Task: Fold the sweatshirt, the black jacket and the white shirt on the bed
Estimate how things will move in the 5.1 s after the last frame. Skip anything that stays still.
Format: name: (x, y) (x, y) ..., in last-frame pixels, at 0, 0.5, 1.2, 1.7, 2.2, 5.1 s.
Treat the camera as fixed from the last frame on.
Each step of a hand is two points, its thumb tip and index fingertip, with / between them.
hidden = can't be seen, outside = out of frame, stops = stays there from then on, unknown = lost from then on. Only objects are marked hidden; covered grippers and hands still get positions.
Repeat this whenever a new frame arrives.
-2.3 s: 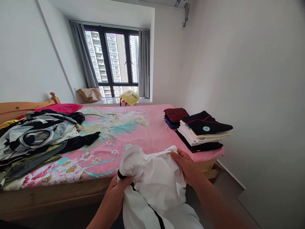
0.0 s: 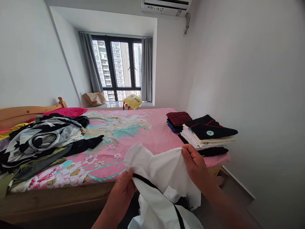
white shirt with black-trimmed collar: (162, 190) (179, 185) (169, 196) (154, 195) (154, 195) (152, 197)
right hand: (183, 148)/(182, 155) (184, 130)/(182, 134) (164, 165)/(161, 170) (193, 202)/(193, 202) (205, 226)/outside (184, 158)/(180, 158)

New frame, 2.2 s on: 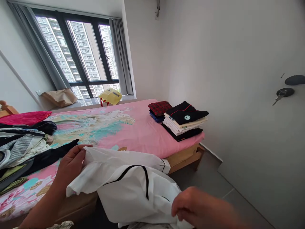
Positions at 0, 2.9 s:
right hand: (182, 207)/(174, 214) (161, 149)/(157, 149)

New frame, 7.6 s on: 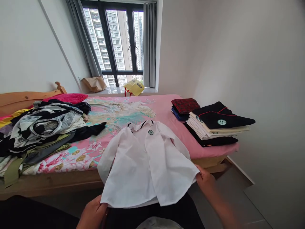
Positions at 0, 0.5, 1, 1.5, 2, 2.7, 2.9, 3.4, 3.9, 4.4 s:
white shirt with black-trimmed collar: (147, 165) (149, 179) (146, 172) (145, 167) (145, 162) (146, 163) (146, 163) (146, 172) (144, 173) (149, 172)
right hand: (195, 173)/(189, 167) (206, 208)/(205, 209) (144, 144)/(138, 143) (151, 138)/(153, 140) (153, 133)/(153, 131) (151, 138)/(151, 138) (156, 183)/(154, 176) (173, 199)/(173, 205) (180, 199)/(182, 208) (183, 228)/(174, 228)

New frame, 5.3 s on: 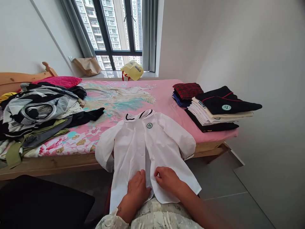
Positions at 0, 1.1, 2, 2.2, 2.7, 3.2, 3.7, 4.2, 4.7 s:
left hand: (146, 186)/(145, 178) (142, 175)/(145, 177) (152, 173)/(153, 178) (151, 178)/(152, 178) (152, 178)/(152, 180) (152, 176)/(152, 178) (153, 177)/(153, 176) (152, 177)/(152, 177) (132, 166)/(130, 165)
right hand: (158, 177)/(156, 177) (154, 178)/(154, 179) (158, 179)/(158, 179) (159, 180)/(159, 180) (154, 176)/(159, 175) (156, 176)/(160, 174) (155, 175)/(158, 175) (155, 177)/(156, 176) (165, 161)/(165, 161)

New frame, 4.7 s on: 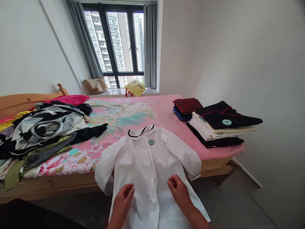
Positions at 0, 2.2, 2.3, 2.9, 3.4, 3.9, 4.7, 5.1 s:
white shirt with black-trimmed collar: (150, 175) (149, 166) (148, 158) (151, 160) (151, 163) (152, 170) (153, 176) (153, 178)
right hand: (169, 181)/(170, 182) (187, 134)/(188, 136) (182, 125)/(184, 125) (155, 142)/(157, 140) (158, 132)/(157, 134) (159, 175)/(161, 176) (211, 222)/(200, 213) outside

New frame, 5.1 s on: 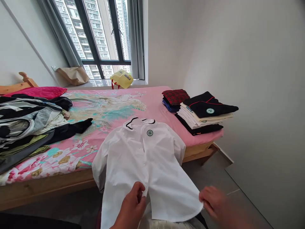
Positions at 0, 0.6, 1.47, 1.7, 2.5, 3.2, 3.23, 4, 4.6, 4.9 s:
left hand: (143, 198)/(143, 194) (146, 210)/(147, 207) (147, 212)/(148, 210) (147, 212)/(149, 211) (137, 174)/(139, 177) (139, 167)/(141, 169) (139, 167)/(142, 169) (138, 168)/(140, 163) (138, 170)/(140, 166) (138, 170)/(140, 166)
right hand: (207, 202)/(204, 206) (147, 160)/(153, 161) (143, 172)/(144, 171) (143, 175)/(144, 174) (144, 168)/(143, 170) (144, 167)/(144, 169) (144, 167)/(144, 169) (143, 167)/(143, 170) (142, 169)/(145, 171) (142, 169)/(146, 171)

